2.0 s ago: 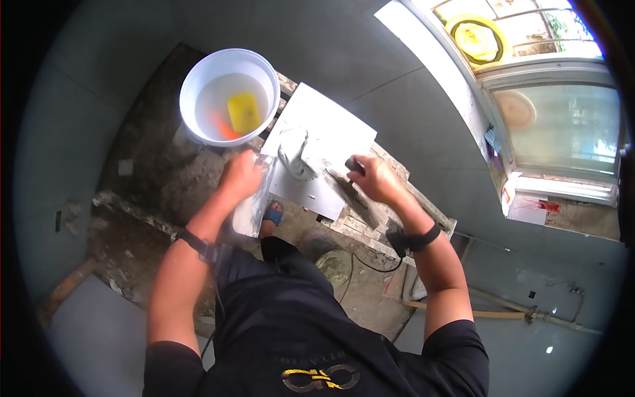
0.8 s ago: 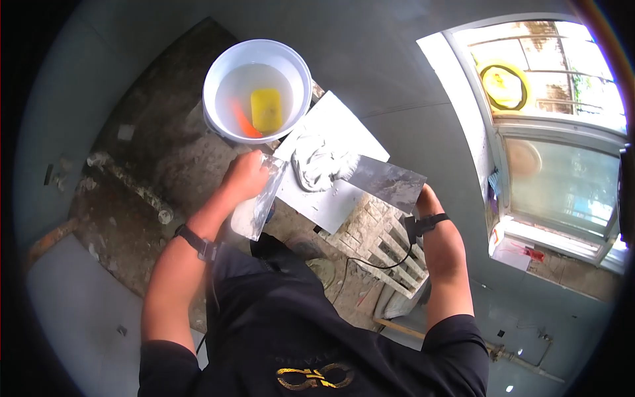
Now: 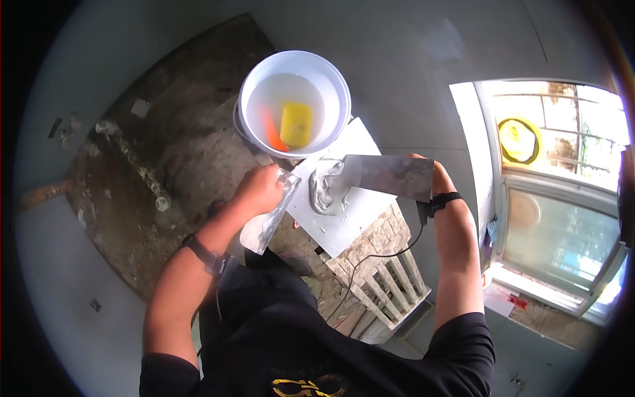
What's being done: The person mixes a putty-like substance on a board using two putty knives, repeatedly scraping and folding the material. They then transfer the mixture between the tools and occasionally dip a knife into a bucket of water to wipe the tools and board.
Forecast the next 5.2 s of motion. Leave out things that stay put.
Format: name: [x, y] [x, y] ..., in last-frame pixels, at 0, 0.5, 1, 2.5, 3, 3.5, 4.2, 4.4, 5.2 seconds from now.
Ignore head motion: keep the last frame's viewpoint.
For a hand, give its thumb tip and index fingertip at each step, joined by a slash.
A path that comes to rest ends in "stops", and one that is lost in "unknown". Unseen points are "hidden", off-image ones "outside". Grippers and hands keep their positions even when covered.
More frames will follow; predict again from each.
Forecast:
steel trowel with dark handle: [388, 176] [361, 199] [353, 229] [346, 231] [349, 241] [344, 254] [351, 232] [361, 218] [318, 245]
right hand: [399, 173]/[396, 171] [367, 184]/[368, 179] [363, 233]/[370, 215] [355, 241]/[357, 236] [361, 238]/[364, 233] [348, 249]/[341, 249] [361, 245]/[365, 240] [372, 227]/[372, 225] [329, 243]/[318, 234]

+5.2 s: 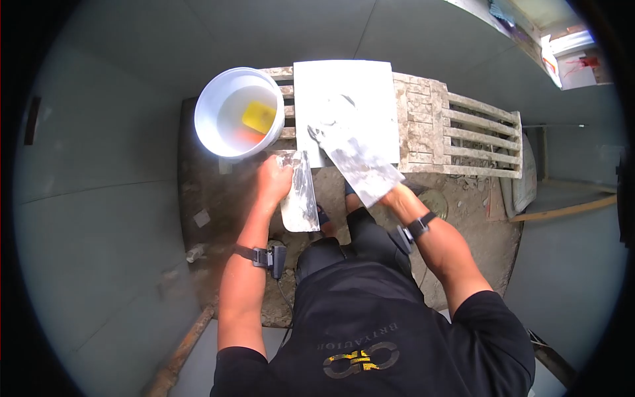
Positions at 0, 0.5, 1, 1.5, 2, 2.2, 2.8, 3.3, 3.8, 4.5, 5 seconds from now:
steel trowel with dark handle: [363, 168] [348, 132] [347, 124] [354, 138] [403, 129] [411, 122] [374, 103] [345, 117] [374, 148] [396, 147] [404, 163]
wide metal scraper blade: [299, 194] [300, 192] [299, 194] [302, 197] [301, 193] [302, 198] [298, 185] [299, 189] [303, 193] [362, 166] [357, 170]
left hand: [287, 166]/[282, 164] [289, 163]/[286, 159] [284, 167]/[280, 163] [291, 161]/[288, 158] [283, 166]/[282, 158] [285, 165]/[282, 159] [282, 161]/[281, 158] [280, 163]/[276, 163] [287, 163]/[285, 161] [334, 140]/[346, 141] [331, 136]/[344, 133]
right hand: [369, 157]/[354, 160] [367, 136]/[370, 128] [360, 111]/[362, 109] [362, 119]/[359, 114] [408, 119]/[405, 124] [409, 113]/[405, 117] [359, 84]/[361, 79] [344, 98]/[340, 90] [388, 148]/[374, 139] [408, 148]/[404, 133] [420, 160]/[412, 138]

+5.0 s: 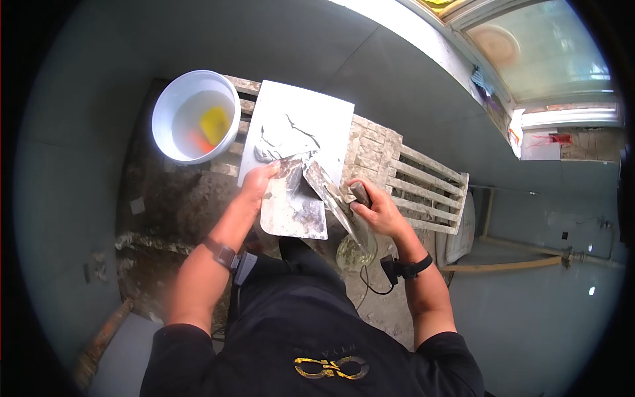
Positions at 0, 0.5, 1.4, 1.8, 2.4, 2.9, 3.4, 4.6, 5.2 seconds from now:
steel trowel with dark handle: [339, 206] [364, 211] [367, 200] [306, 169] [305, 176] [309, 179] [335, 182] [298, 176] [292, 167]
wide metal scraper blade: [294, 201] [294, 188] [294, 197] [251, 209] [227, 175] [186, 112] [199, 75] [130, 87] [130, 90]
left hand: [277, 164]/[290, 163] [282, 153]/[296, 152] [281, 162]/[282, 163] [240, 179]/[240, 182] [228, 145]/[217, 148] [169, 104]/[174, 96] [166, 89]/[176, 69] [99, 59]/[115, 50] [95, 68]/[114, 58]
right hand: [355, 207]/[352, 185] [381, 213]/[378, 193] [377, 184]/[359, 177] [329, 177]/[333, 169] [321, 186]/[321, 173] [329, 192]/[331, 193] [371, 174]/[360, 177] [311, 174]/[306, 177] [312, 151]/[313, 159]

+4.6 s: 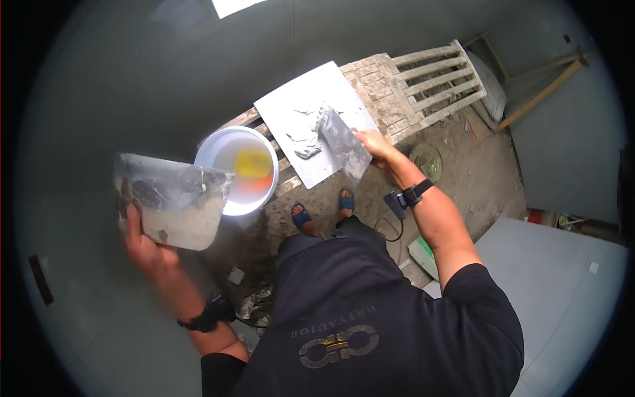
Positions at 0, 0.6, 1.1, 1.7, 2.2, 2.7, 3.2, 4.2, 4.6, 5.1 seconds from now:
steel trowel with dark handle: [344, 145] [336, 142] [348, 158] [360, 174] [336, 145] [339, 153] [339, 154] [328, 148] [332, 152] [376, 155]
wide metal scraper blade: [173, 199] [174, 202] [178, 195] [182, 187] [177, 210] [173, 208] [175, 203] [179, 203] [185, 208] [197, 201]
right hand: [352, 136]/[350, 141] [340, 120]/[344, 125] unknown

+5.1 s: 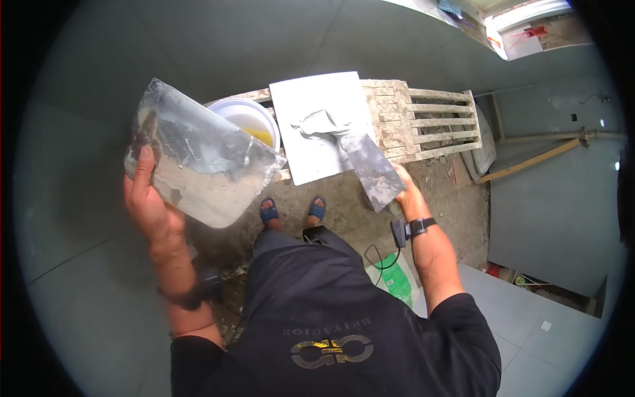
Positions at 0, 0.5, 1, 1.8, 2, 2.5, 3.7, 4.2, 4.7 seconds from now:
steel trowel with dark handle: [373, 171] [366, 161] [336, 140] [381, 140] [396, 141] [350, 134] [341, 140] [350, 155] [365, 165]
wide metal scraper blade: [200, 155] [221, 158] [203, 165] [215, 162] [217, 167] [197, 190] [180, 175] [191, 167] [196, 173]
left hand: [143, 150]/[150, 132] [164, 152]/[166, 133] [147, 173]/[147, 156] [159, 166]/[161, 145] [163, 174]/[161, 157] [146, 209]/[143, 192] [133, 180]/[135, 162] [140, 167]/[145, 152] [144, 169]/[149, 154]
right hand: [379, 163]/[370, 162] [371, 151]/[360, 150] [348, 140]/[350, 134] [385, 132]/[378, 137] [392, 130]/[385, 134] [349, 118]/[350, 115] [345, 130]/[349, 123] [359, 148]/[361, 142] [365, 153]/[362, 147]

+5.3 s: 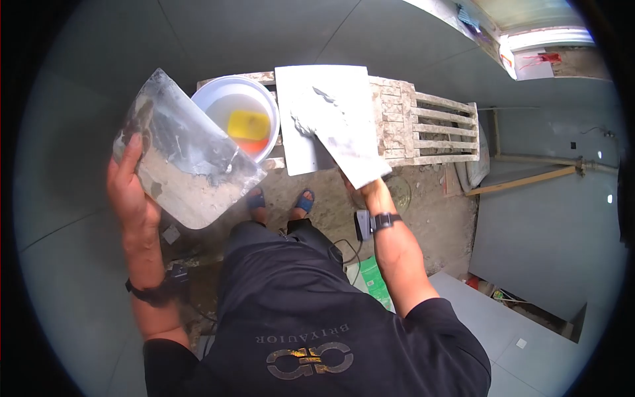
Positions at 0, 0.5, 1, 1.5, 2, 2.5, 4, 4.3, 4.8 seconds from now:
steel trowel with dark handle: [353, 153] [340, 153] [358, 155] [345, 182] [328, 143] [328, 136] [361, 117] [360, 120] [395, 93]
wide metal scraper blade: [187, 151] [182, 146] [179, 144] [185, 149] [182, 151] [178, 149] [243, 168] [240, 154] [201, 190]
left hand: [133, 134]/[142, 117] [132, 136]/[139, 120] [131, 137]/[140, 121] [134, 133]/[142, 117] [132, 137]/[139, 121] [129, 142]/[135, 125] [182, 178]/[166, 162] [172, 161]/[163, 146] [150, 201]/[137, 190]
right hand: [353, 150]/[341, 149] [349, 139]/[351, 135] [357, 142]/[358, 135] [341, 177]/[327, 172] [335, 132]/[341, 129] [335, 122]/[338, 121] [365, 102]/[364, 105] [370, 112]/[364, 103] [388, 85]/[381, 89]

